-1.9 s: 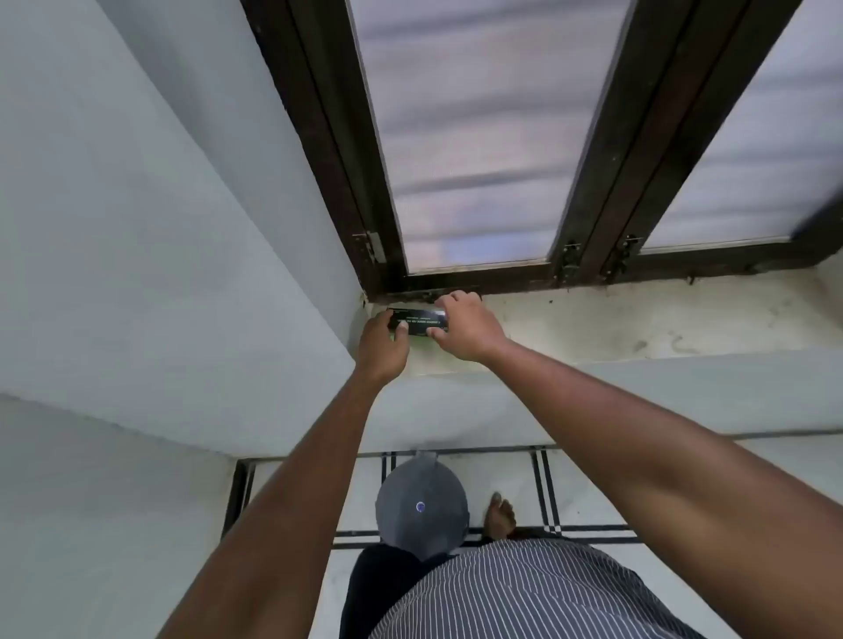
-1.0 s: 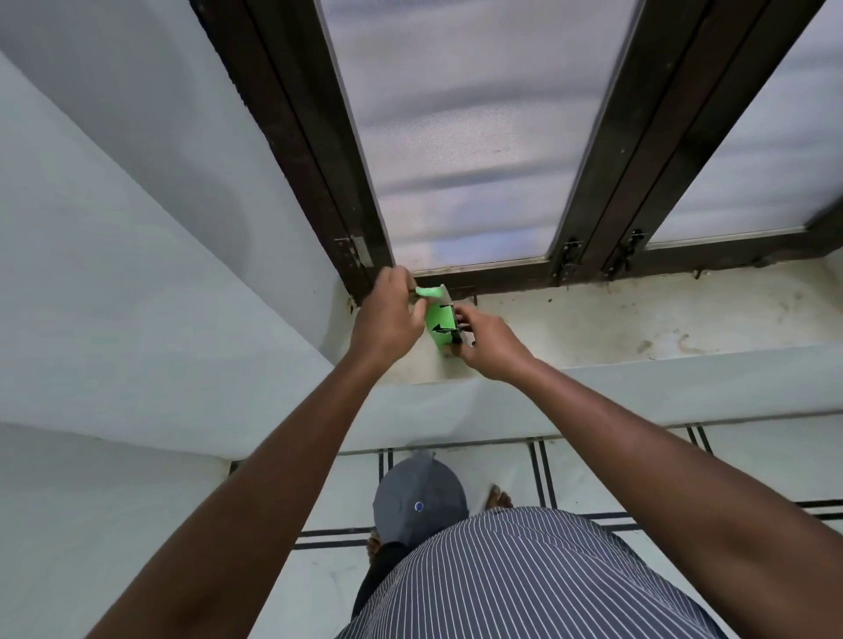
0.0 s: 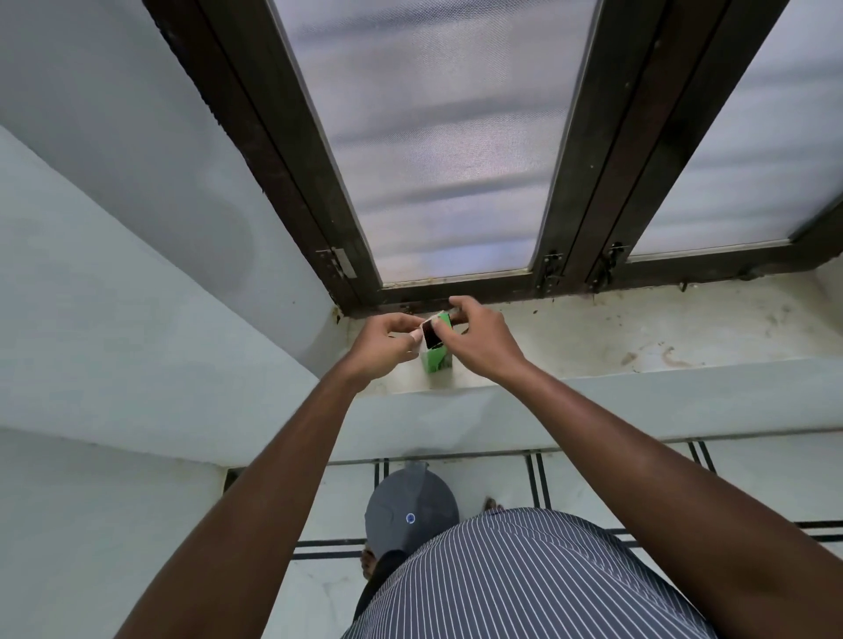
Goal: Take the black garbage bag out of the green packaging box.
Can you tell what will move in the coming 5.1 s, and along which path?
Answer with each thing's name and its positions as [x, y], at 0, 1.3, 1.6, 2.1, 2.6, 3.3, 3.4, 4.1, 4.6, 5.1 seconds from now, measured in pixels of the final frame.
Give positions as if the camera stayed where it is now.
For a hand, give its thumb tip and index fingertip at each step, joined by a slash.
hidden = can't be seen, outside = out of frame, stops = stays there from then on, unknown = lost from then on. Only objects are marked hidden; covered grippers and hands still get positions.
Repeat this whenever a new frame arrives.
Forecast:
green and black packaging box: [436, 344] [442, 354] [451, 346] [416, 364] stops
roll of black garbage bags: [431, 335] [437, 329] [434, 324] [394, 308] [421, 319] [384, 338] [396, 337] [373, 329] [382, 318] [388, 322]
black garbage bag: hidden hidden hidden hidden hidden [446, 328] [450, 344] [451, 320] [463, 319] [475, 330]
left hand: [417, 334]/[425, 327] [443, 334]/[437, 326] [434, 317]/[424, 309] [374, 285]/[372, 278] [397, 286]/[399, 285] [408, 314]/[411, 307] [424, 314]/[425, 301] [389, 303]/[402, 304] [387, 301]/[399, 298] [402, 310]/[414, 301]
right hand: [438, 317]/[448, 303] [432, 350]/[438, 324] [436, 358]/[441, 324] [405, 329]/[414, 298] [428, 312]/[426, 314] [470, 284]/[485, 268] [439, 279]/[445, 260] [437, 290]/[476, 291] [436, 285]/[448, 294] [402, 275]/[408, 294]

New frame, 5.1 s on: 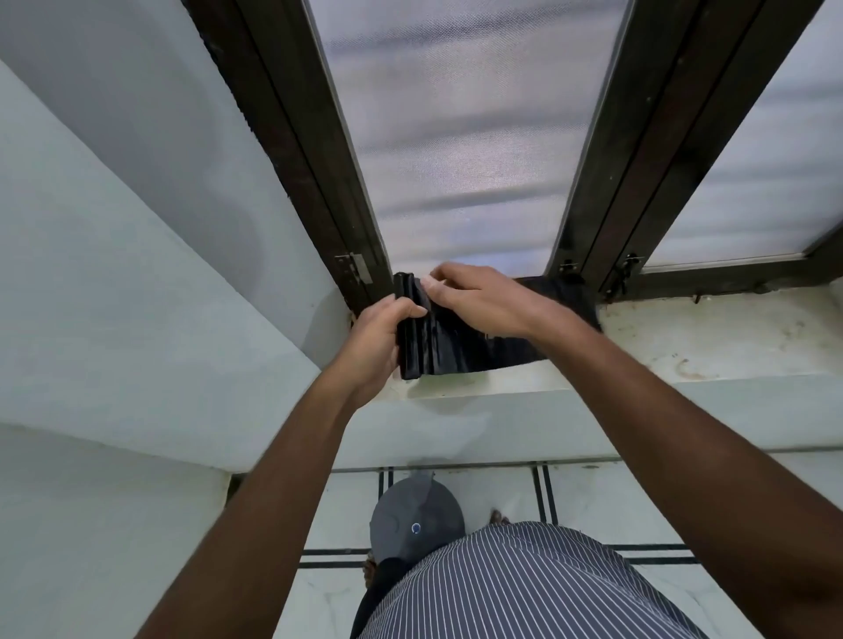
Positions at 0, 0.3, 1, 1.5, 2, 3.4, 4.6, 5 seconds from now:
roll of black garbage bags: [407, 327] [387, 325] [392, 326] [406, 327] [390, 334] [421, 337] [420, 364] [419, 355]
black garbage bag: [494, 336] [464, 333] [467, 334] [509, 344] [491, 335] [502, 359] [522, 420] [539, 423]
left hand: [421, 315]/[432, 307] [391, 309]/[407, 309] [403, 307]/[419, 303] [416, 308]/[427, 306] [403, 301]/[415, 304] [417, 337]/[429, 327] [419, 365]/[442, 357] [417, 352]/[438, 350]
right hand: [424, 280]/[427, 299] [424, 299]/[461, 318] [429, 306]/[449, 315] [425, 312]/[442, 295] [437, 308]/[452, 316] [432, 326]/[444, 339] [438, 320]/[449, 336] [476, 307]/[486, 322]

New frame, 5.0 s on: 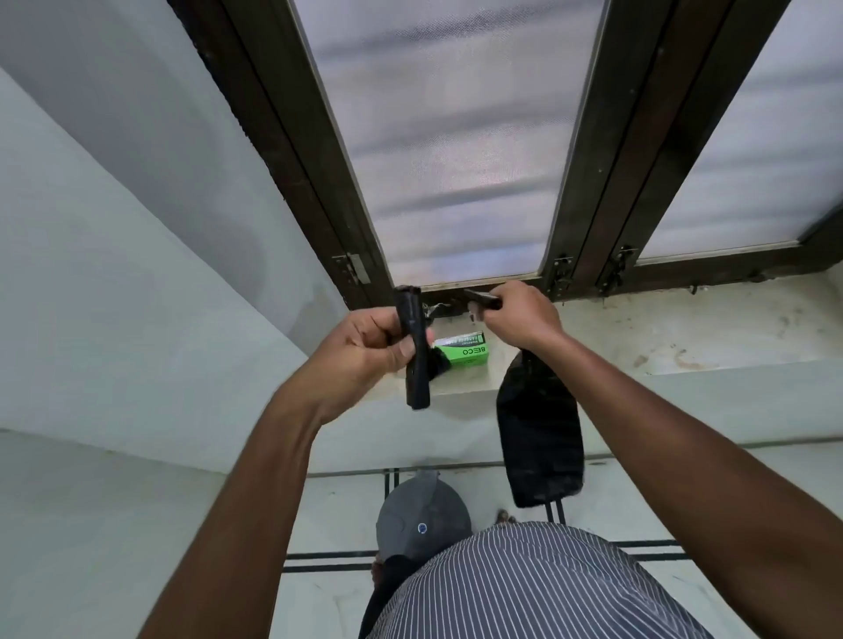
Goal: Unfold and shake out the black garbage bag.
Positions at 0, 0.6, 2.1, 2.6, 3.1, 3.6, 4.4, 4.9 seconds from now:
green and black packaging box: [460, 349] [460, 349] [460, 349] [432, 352] [436, 340] [437, 335] [444, 332] [435, 335]
roll of black garbage bags: [414, 348] [451, 324] [434, 357] [391, 346] [406, 340] hidden hidden hidden
black garbage bag: [537, 415] [578, 257] [565, 315] stops
left hand: [412, 345]/[432, 343] [449, 328]/[463, 315] [431, 362]/[417, 356] [378, 335]/[384, 342] [410, 325]/[408, 313] [417, 334]/[420, 323] [458, 349]/[443, 313] [447, 351]/[434, 337]
right hand: [472, 303]/[483, 317] [588, 199]/[576, 194] [446, 361]/[461, 357] [439, 371]/[429, 338] [427, 361]/[423, 321] [431, 361]/[443, 321] [451, 332]/[461, 323] [433, 337]/[450, 325]

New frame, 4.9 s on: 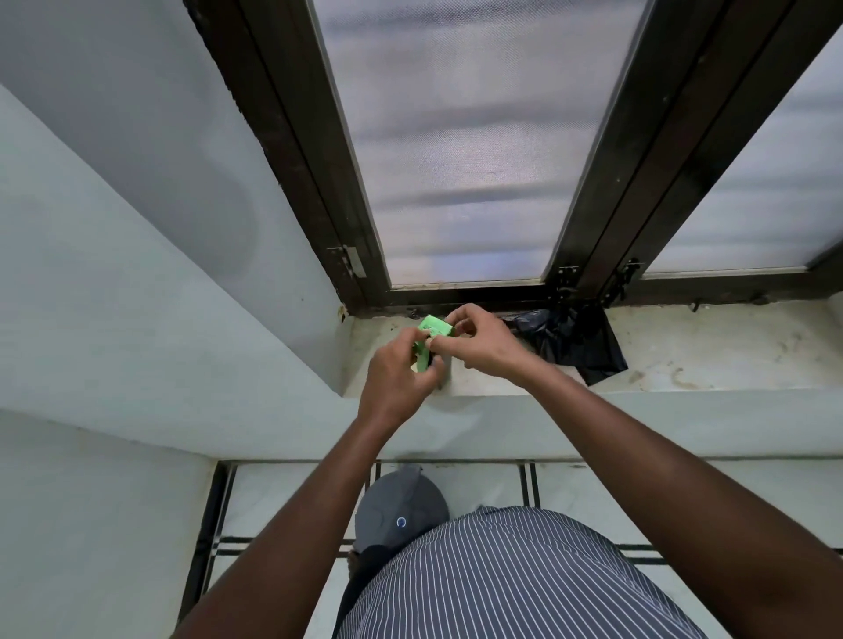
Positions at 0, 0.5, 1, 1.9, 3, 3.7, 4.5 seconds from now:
green and black packaging box: [431, 340] [400, 344] stops
black garbage bag: [574, 340] [574, 340] [574, 340] [450, 441] outside outside outside
left hand: [442, 357]/[429, 340] [410, 364]/[414, 369] [501, 374]/[511, 376] [431, 457]/[442, 443] outside/[354, 621] outside/[420, 635] outside/[391, 602]
right hand: [428, 341]/[447, 329] [429, 360]/[433, 339] [546, 382]/[570, 345] [479, 406]/[474, 381] [365, 605]/[347, 607] [410, 575]/[424, 569] [399, 613]/[396, 606]

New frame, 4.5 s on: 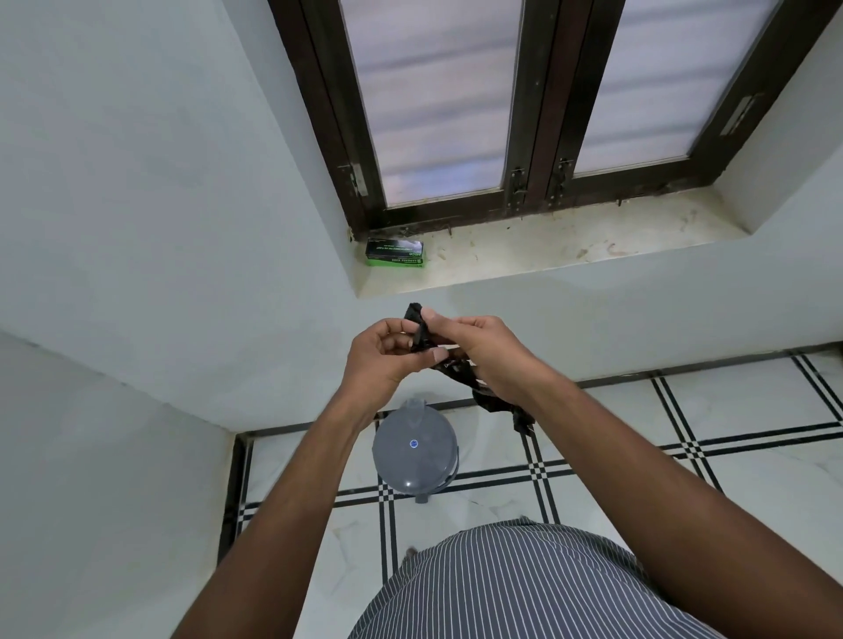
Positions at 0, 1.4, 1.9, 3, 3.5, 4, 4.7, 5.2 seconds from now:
black garbage bag: [461, 372] [422, 352] [429, 345] [420, 371] [406, 415] [403, 425] [427, 403] [451, 390]
left hand: [441, 357]/[419, 335] [393, 309]/[397, 331] [388, 331]/[392, 342] [353, 365]/[367, 353] [371, 344]/[383, 359] [403, 360]/[398, 354] [372, 372]/[374, 376] [340, 392]/[351, 384]
right hand: [426, 314]/[422, 336] [422, 327]/[425, 330] [438, 312]/[439, 327] [480, 330]/[453, 335] [421, 359]/[443, 330] [405, 363]/[410, 362] [445, 331]/[467, 312] [495, 279]/[498, 324]

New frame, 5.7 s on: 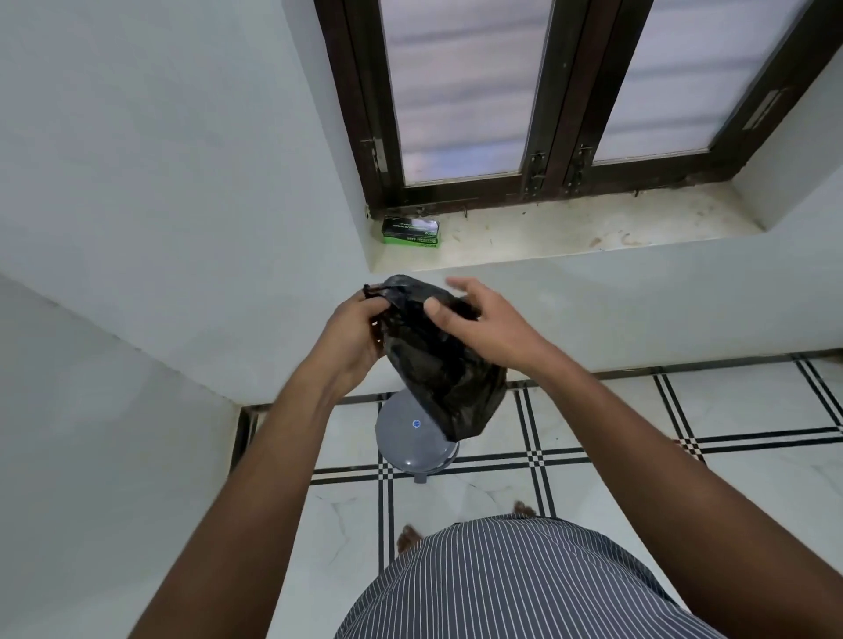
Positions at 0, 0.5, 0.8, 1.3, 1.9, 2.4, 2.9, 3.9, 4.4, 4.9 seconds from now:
black garbage bag: [441, 356] [434, 351] [420, 358] [438, 346] [415, 354] [378, 326] [377, 443] [426, 395] [443, 387] [447, 374]
left hand: [391, 311]/[407, 301] [360, 309]/[374, 316] [404, 296]/[421, 303] [324, 301]/[340, 300] [328, 308]/[326, 323] [271, 286]/[258, 280] [272, 390]/[277, 401] [322, 422]/[328, 419] [326, 383]/[336, 352] [375, 392]/[380, 400]
right hand: [428, 300]/[441, 293] [520, 289]/[532, 321] [403, 311]/[411, 301] [496, 261]/[529, 302] [509, 330]/[509, 332] [495, 289]/[495, 280] [452, 375]/[458, 401] [507, 444]/[521, 437] [542, 331]/[542, 365] [515, 346]/[509, 373]

